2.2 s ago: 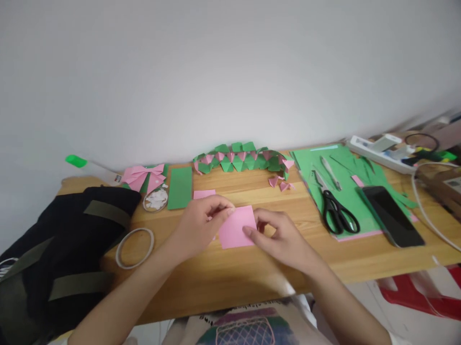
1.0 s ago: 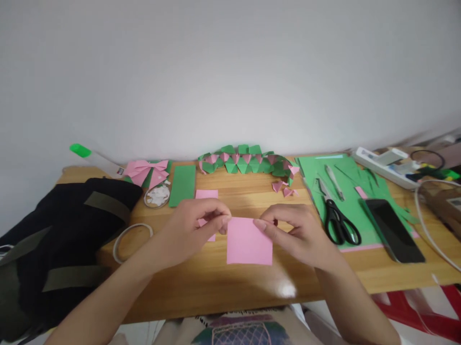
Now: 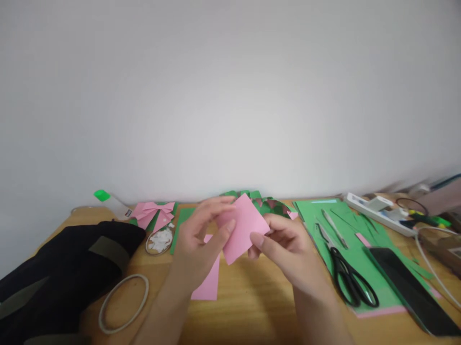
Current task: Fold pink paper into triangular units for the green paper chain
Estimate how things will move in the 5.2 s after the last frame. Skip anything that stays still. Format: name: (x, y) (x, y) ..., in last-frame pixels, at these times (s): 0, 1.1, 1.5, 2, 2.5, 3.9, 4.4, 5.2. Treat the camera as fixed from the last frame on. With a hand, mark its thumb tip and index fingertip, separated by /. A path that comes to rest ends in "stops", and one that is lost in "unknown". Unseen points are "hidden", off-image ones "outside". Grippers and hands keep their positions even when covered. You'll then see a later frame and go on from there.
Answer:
pink paper sheet: (242, 228) (231, 221) (231, 225) (235, 218) (236, 211) (239, 217) (249, 206) (251, 207)
left hand: (235, 219)/(234, 208) (230, 218)/(229, 213) (229, 219)/(223, 221) (235, 220)/(237, 220) (244, 232)/(239, 215) (242, 234)/(228, 234) (248, 231)/(245, 214) (245, 230)/(245, 225)
right hand: (248, 234)/(251, 246) (260, 224)/(258, 233) (278, 231)/(271, 211) (251, 238)/(254, 247) (257, 227)/(263, 237) (261, 222)/(260, 232) (269, 216)/(268, 223) (268, 216)/(266, 225)

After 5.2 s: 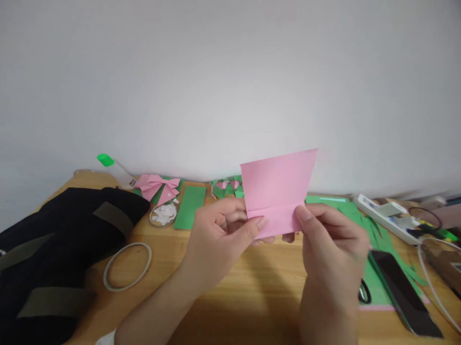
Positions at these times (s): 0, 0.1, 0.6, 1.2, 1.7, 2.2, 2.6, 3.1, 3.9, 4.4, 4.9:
pink paper sheet: (277, 194) (276, 193) (277, 194) (281, 196) (276, 194) (283, 198) (283, 197) (284, 192) (282, 198) (305, 214) (314, 219)
left hand: (268, 218)/(266, 213) (268, 217)/(267, 212) (277, 225)/(277, 215) (264, 214)/(256, 238) (262, 215)/(258, 234) (265, 217)/(261, 234) (264, 217)/(266, 232) (253, 204)/(251, 223) (244, 205)/(245, 218) (261, 216)/(258, 228) (262, 214)/(260, 230)
right hand: (296, 206)/(292, 216) (297, 207)/(292, 216) (283, 211)/(278, 226) (286, 212)/(280, 223) (286, 209)/(278, 224) (274, 211)/(274, 210) (276, 211)/(273, 214) (264, 209)/(264, 211) (254, 227)/(257, 244) (263, 220)/(264, 216) (271, 218)/(276, 215)

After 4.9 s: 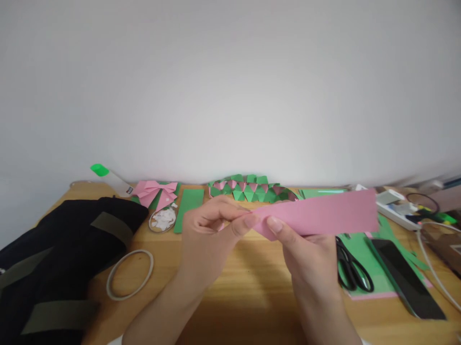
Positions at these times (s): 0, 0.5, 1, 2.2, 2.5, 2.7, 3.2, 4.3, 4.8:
pink paper sheet: (306, 215) (279, 196) (256, 171) (253, 198) (269, 219) (283, 221) (286, 222) (282, 240) (279, 241)
left hand: (256, 214)/(254, 230) (253, 221)/(246, 237) (263, 210)/(267, 224) (256, 214)/(260, 233) unknown
right hand: (265, 217)/(269, 214) (266, 212)/(270, 207) (265, 209)/(266, 212) (291, 212)/(284, 228) (270, 219)/(268, 226) (270, 222)/(272, 239) (276, 217)/(286, 241) (273, 229)/(286, 251) (269, 229)/(276, 254)

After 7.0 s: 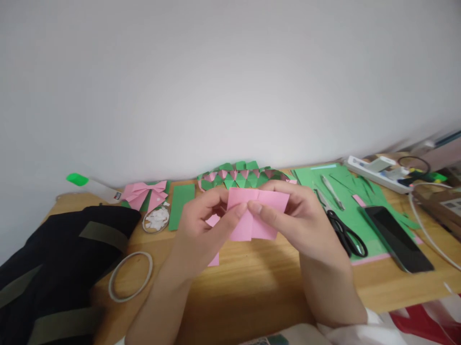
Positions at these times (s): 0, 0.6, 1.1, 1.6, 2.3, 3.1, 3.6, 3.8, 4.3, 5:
pink paper sheet: (255, 214) (245, 210) (243, 220) (246, 252) (248, 238) (253, 209) (253, 210) (253, 209) (251, 199) (257, 187)
left hand: (246, 203)/(245, 211) (244, 204)/(242, 203) (231, 200)/(235, 206) (242, 216)/(243, 231) (240, 212)/(246, 223) (237, 205)/(241, 206) (221, 206)/(242, 206) (220, 197)/(233, 190) (229, 197)/(206, 167) (250, 223)/(248, 193)
right hand: (246, 205)/(259, 215) (251, 209)/(264, 222) (249, 210)/(257, 224) (261, 221)/(261, 234) (255, 211)/(258, 224) (264, 203)/(263, 198) (279, 199)/(264, 204) (272, 199)/(261, 200) (270, 202)/(274, 218) (266, 199)/(260, 197)

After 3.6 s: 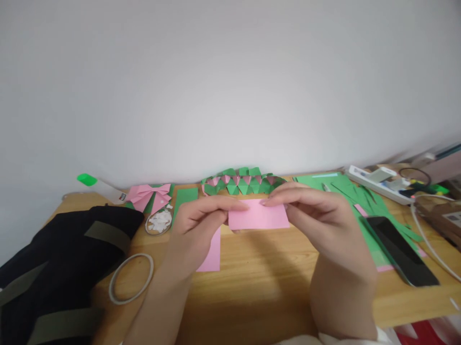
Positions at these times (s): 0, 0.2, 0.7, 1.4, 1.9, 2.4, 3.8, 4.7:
pink paper sheet: (258, 215) (257, 213) (255, 204) (262, 192) (263, 198) (250, 222) (259, 223) (274, 235)
left hand: (227, 210)/(247, 210) (226, 201)/(239, 194) (235, 201)/(214, 172) (255, 227)/(254, 197) (253, 227)/(256, 202) (239, 206)/(225, 175) (238, 216)/(251, 219) (252, 223)/(263, 225)
right hand: (283, 204)/(268, 209) (276, 205)/(265, 205) (273, 207)/(277, 222) (270, 204)/(265, 202) (274, 197)/(266, 191) (253, 228)/(253, 230) (254, 228)/(250, 218) (268, 226)/(268, 228)

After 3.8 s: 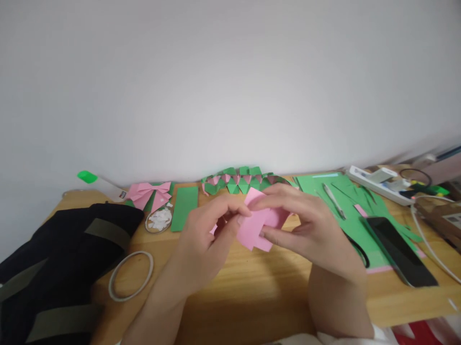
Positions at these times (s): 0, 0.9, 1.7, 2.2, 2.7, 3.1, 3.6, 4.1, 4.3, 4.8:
pink paper sheet: (259, 221) (274, 234) (268, 230) (261, 231) (261, 230) (261, 228) (264, 227) (266, 228) (265, 231) (259, 232)
left hand: (239, 215)/(251, 218) (253, 222)/(264, 223) (250, 214)/(246, 217) (250, 215)/(240, 214) (243, 212)/(243, 209) (241, 211)/(242, 207) (244, 213)/(243, 206) (245, 211)/(242, 202) (247, 210)/(243, 199) (243, 206)/(239, 196)
right hand: (254, 226)/(250, 217) (269, 224)/(269, 227) (260, 216)/(263, 229) (259, 218)/(263, 228) (260, 217)/(262, 227) (260, 217)/(263, 226) (262, 217)/(266, 226) (250, 218)/(267, 190) (248, 217)/(259, 213) (247, 217)/(251, 210)

